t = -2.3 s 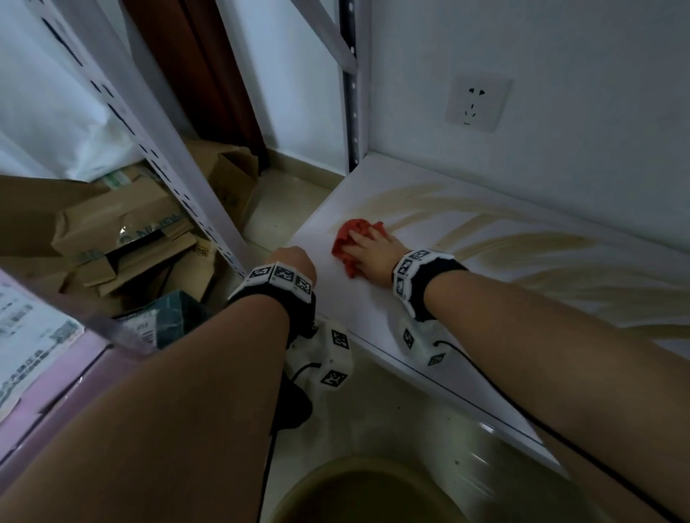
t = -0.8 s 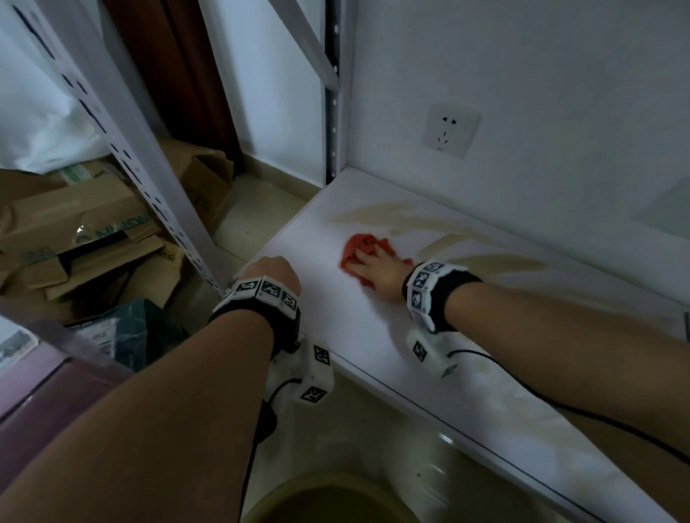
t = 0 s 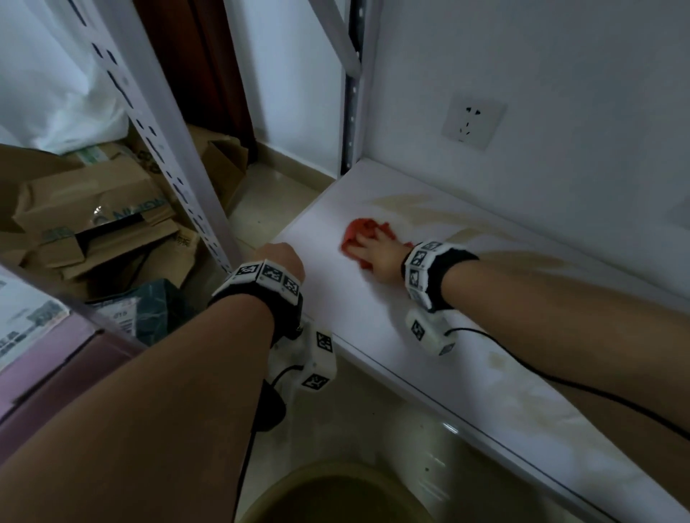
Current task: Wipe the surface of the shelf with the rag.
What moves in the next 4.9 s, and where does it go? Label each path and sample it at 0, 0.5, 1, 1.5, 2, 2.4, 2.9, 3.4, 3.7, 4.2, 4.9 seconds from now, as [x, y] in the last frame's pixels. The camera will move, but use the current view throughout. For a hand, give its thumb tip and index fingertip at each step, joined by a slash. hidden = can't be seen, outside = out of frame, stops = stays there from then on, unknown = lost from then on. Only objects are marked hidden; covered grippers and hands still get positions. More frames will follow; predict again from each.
red rag: [367, 239] [375, 219] [338, 236] [354, 258] [362, 254] [356, 246] [389, 225] [355, 220] [398, 230] [389, 235] [379, 206]
left hand: [287, 274]/[278, 279] [288, 280]/[280, 285] [290, 286]/[280, 282] [291, 281]/[284, 279] [334, 249]/[326, 235] [370, 259]/[345, 234] [414, 243]/[392, 208] [370, 230]/[367, 219] [411, 250]/[407, 223] [319, 240]/[318, 237] [315, 226]/[310, 237]
right hand: [364, 265]/[342, 246] [374, 243]/[351, 223] [338, 260]/[315, 243] [354, 285]/[328, 271] [376, 282]/[346, 250] [432, 268]/[409, 238] [454, 262]/[427, 242] [455, 251]/[432, 235] [458, 254]/[437, 234] [391, 245]/[394, 214] [372, 222]/[368, 202]

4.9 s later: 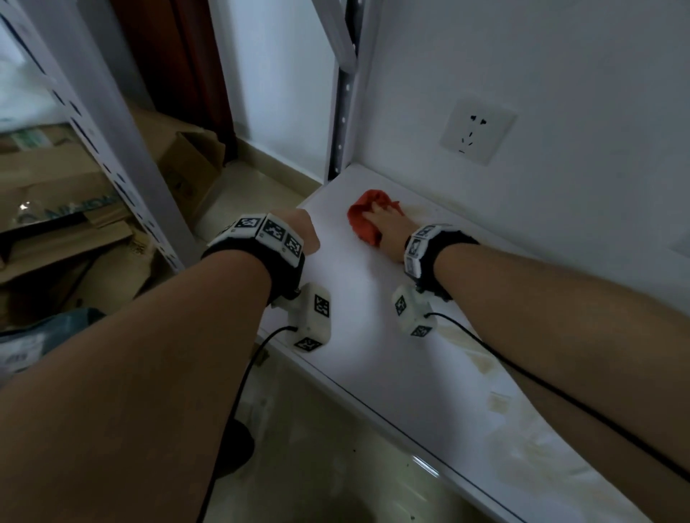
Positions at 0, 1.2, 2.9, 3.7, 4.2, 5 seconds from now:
red rag: [372, 216] [373, 210] [421, 232] [362, 232] [401, 210] [435, 217]
left hand: [299, 236]/[292, 248] [315, 252]/[312, 252] [307, 245]/[305, 241] [309, 246]/[304, 246] [300, 247]/[299, 243] [300, 249]/[300, 252]
right hand: [364, 234]/[360, 211] [369, 225]/[361, 209] [413, 250]/[409, 228] [357, 256]/[344, 232] [402, 229]/[390, 202] [436, 239]/[426, 210]

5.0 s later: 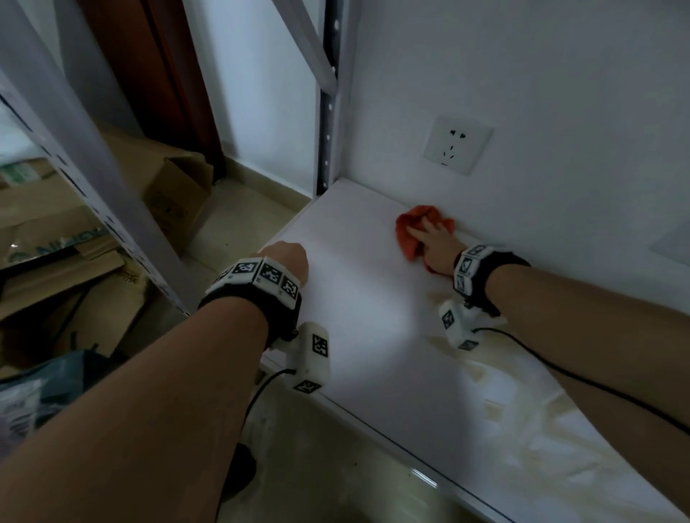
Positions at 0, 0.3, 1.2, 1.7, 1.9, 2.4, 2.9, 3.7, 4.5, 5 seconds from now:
red rag: [420, 230] [349, 258] [411, 265] [348, 298] [370, 312] [374, 273] [385, 295] [355, 339] [379, 313] [346, 319]
left hand: [290, 269]/[291, 272] [294, 271]/[295, 267] [290, 271]/[294, 264] [289, 280]/[293, 269] [282, 303]/[286, 300] [283, 316]/[282, 321] [280, 320]/[281, 324] [274, 335]/[275, 331] [273, 346]/[276, 357] [271, 343]/[272, 350]
right hand: [423, 251]/[411, 222] [349, 282]/[329, 255] [407, 290]/[394, 257] [349, 329]/[322, 297] [372, 336]/[343, 303] [368, 294]/[363, 261] [383, 310]/[368, 293] [368, 365]/[339, 318] [385, 341]/[363, 305] [356, 347]/[327, 315]

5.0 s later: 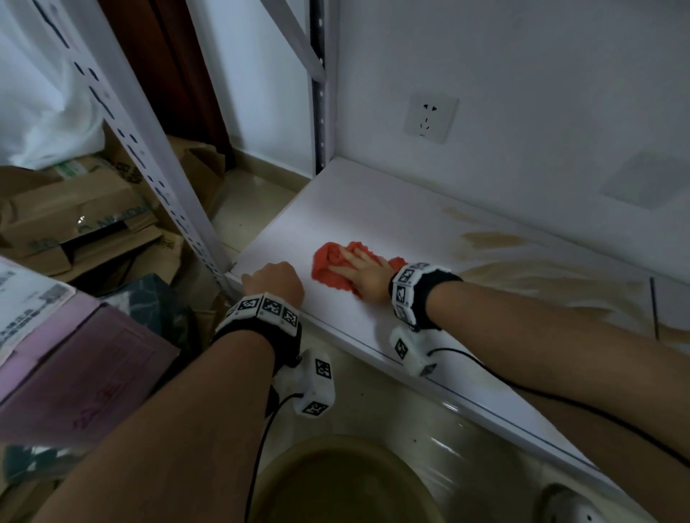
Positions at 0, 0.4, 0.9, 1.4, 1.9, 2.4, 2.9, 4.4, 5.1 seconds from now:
red rag: [345, 266] [410, 267] [381, 262] [383, 304] [438, 291] [397, 286] [395, 324] [473, 347] [486, 351]
left hand: [285, 283]/[286, 290] [292, 282]/[292, 294] [294, 286]/[295, 296] [303, 289]/[301, 296] [325, 282]/[327, 275] [337, 287]/[339, 285] [346, 292]/[346, 291] [372, 320]/[374, 310] [370, 322]/[375, 310]
right hand: [355, 287]/[329, 264] [410, 289]/[395, 258] [384, 284]/[364, 257] [384, 337]/[362, 302] [433, 317]/[417, 282] [398, 316]/[378, 281] [394, 352]/[369, 320] [464, 377]/[441, 337] [477, 384]/[455, 339]

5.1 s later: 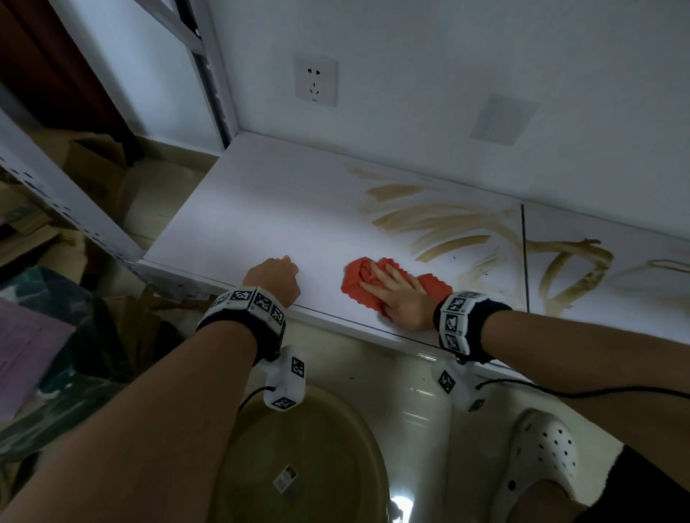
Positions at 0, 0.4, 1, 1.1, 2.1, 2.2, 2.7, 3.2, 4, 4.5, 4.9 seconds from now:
red rag: [384, 285] [339, 273] [358, 308] [357, 302] [432, 293] [452, 306] [432, 300] [444, 320] [446, 307] [473, 306] [463, 292]
left hand: [282, 279]/[289, 269] [284, 279]/[287, 268] [297, 288]/[294, 282] [311, 288]/[304, 290] [339, 299]/[346, 280] [339, 299]/[345, 281] [340, 300]/[342, 278] [355, 300]/[344, 280] [352, 300]/[341, 287] [352, 301]/[341, 275] [345, 300]/[338, 272]
right hand: [379, 313]/[359, 280] [331, 290]/[315, 268] [349, 332]/[332, 306] [346, 318]/[326, 296] [423, 309]/[406, 281] [442, 322]/[426, 292] [422, 315]/[404, 290] [430, 336]/[414, 307] [432, 320]/[419, 293] [455, 327]/[448, 290] [453, 306]/[441, 277]

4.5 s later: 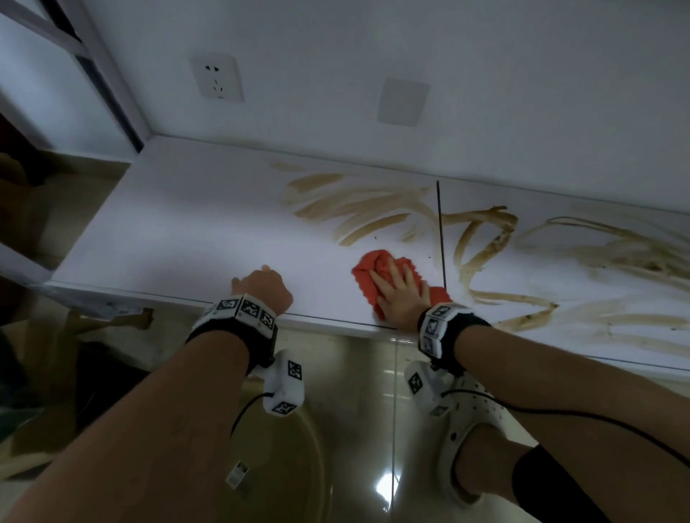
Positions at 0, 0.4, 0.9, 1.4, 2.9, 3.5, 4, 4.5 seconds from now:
red rag: [390, 280] [381, 269] [324, 274] [342, 281] [318, 268] [311, 240] [281, 216] [270, 240]
left hand: [274, 292]/[264, 269] [267, 292]/[261, 266] [258, 295]/[264, 273] [259, 290]/[270, 277] [250, 263]/[265, 259] [219, 257]/[224, 251] stops
right hand: [376, 302]/[368, 269] [373, 283]/[361, 258] [318, 292]/[299, 270] [334, 301]/[317, 274] [309, 288]/[294, 260] [302, 258]/[291, 232] [273, 232]/[266, 210] [258, 256]/[246, 234]

